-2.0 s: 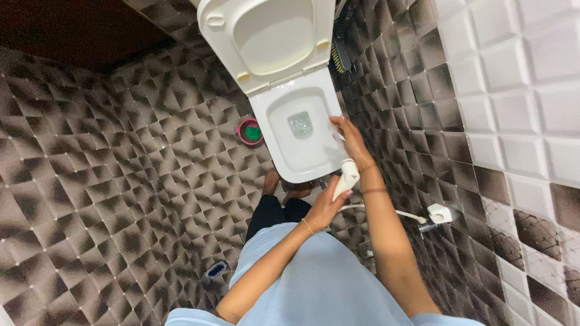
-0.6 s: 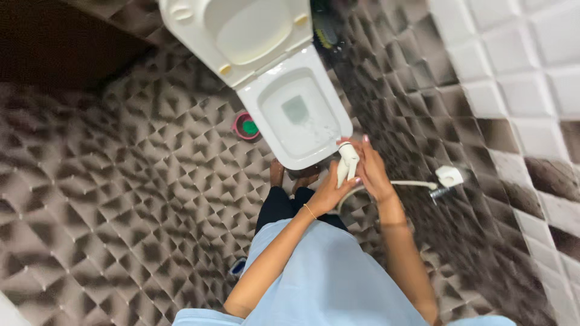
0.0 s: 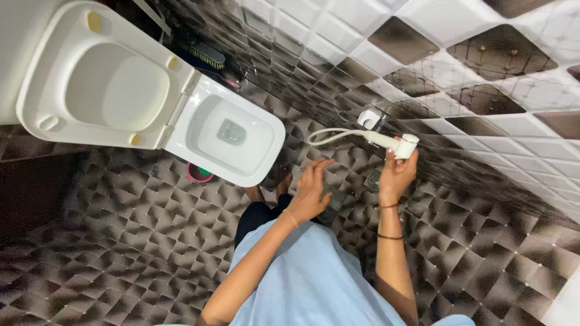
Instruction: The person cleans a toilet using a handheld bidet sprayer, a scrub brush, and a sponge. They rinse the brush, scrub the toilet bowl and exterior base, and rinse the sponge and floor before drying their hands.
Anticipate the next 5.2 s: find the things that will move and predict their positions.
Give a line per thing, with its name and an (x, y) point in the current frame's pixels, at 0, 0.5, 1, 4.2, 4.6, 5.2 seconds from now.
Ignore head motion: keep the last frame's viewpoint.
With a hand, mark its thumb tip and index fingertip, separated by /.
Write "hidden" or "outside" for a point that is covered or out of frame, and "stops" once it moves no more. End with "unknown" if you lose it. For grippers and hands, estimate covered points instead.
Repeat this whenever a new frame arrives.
white handheld bidet sprayer: (391, 143) (390, 125) (395, 153) stops
left hand: (330, 195)/(327, 159) (273, 190)/(258, 162) (222, 207)/(202, 188) (122, 202)/(120, 190) (117, 204)/(113, 191) (60, 129)/(54, 96)
right hand: (389, 148)/(402, 139) (381, 133)/(397, 125) (244, 146)/(241, 142) outside unknown

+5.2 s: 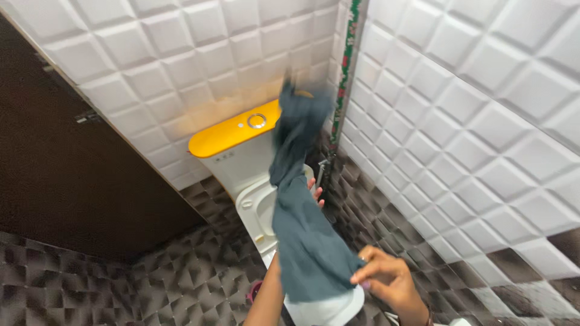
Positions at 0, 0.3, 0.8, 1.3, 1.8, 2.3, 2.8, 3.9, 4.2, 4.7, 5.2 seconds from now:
dark grey-teal cloth: (304, 204) (333, 268) (352, 278) (405, 295) (344, 283) outside outside (319, 292) (312, 285) (307, 277) (320, 284)
left hand: (311, 204)/(314, 189) (318, 246)/(318, 230) (367, 281)/(362, 251) (356, 277)/(354, 256) (344, 299)/(346, 268) outside/(377, 301) (369, 319)/(364, 289) (340, 307)/(325, 260) (343, 296)/(323, 267) (303, 256)/(300, 241) (333, 268)/(333, 254)
right hand: (360, 285)/(355, 278) (402, 315)/(393, 310) (376, 281)/(382, 238) (409, 281)/(380, 257) (415, 303)/(379, 274) (427, 245)/(430, 261) (426, 252)/(430, 259) (339, 266)/(314, 265) (318, 260)/(302, 251) outside (316, 279)/(312, 271)

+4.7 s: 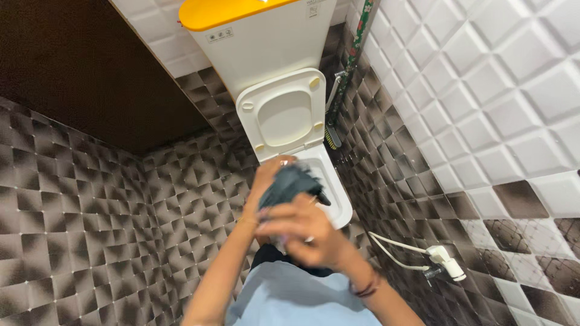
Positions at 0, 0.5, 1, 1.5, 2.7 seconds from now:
dark grey-teal cloth: (290, 190) (304, 206) (300, 189) (299, 178) (300, 209)
left hand: (294, 178)/(294, 163) (323, 198)/(326, 185) (260, 167)/(287, 138) (255, 157)/(272, 130) (275, 177)/(291, 169)
right hand: (282, 242)/(262, 233) (299, 195)/(297, 187) (273, 237)/(267, 204) (282, 211)/(274, 198) (331, 200)/(315, 183)

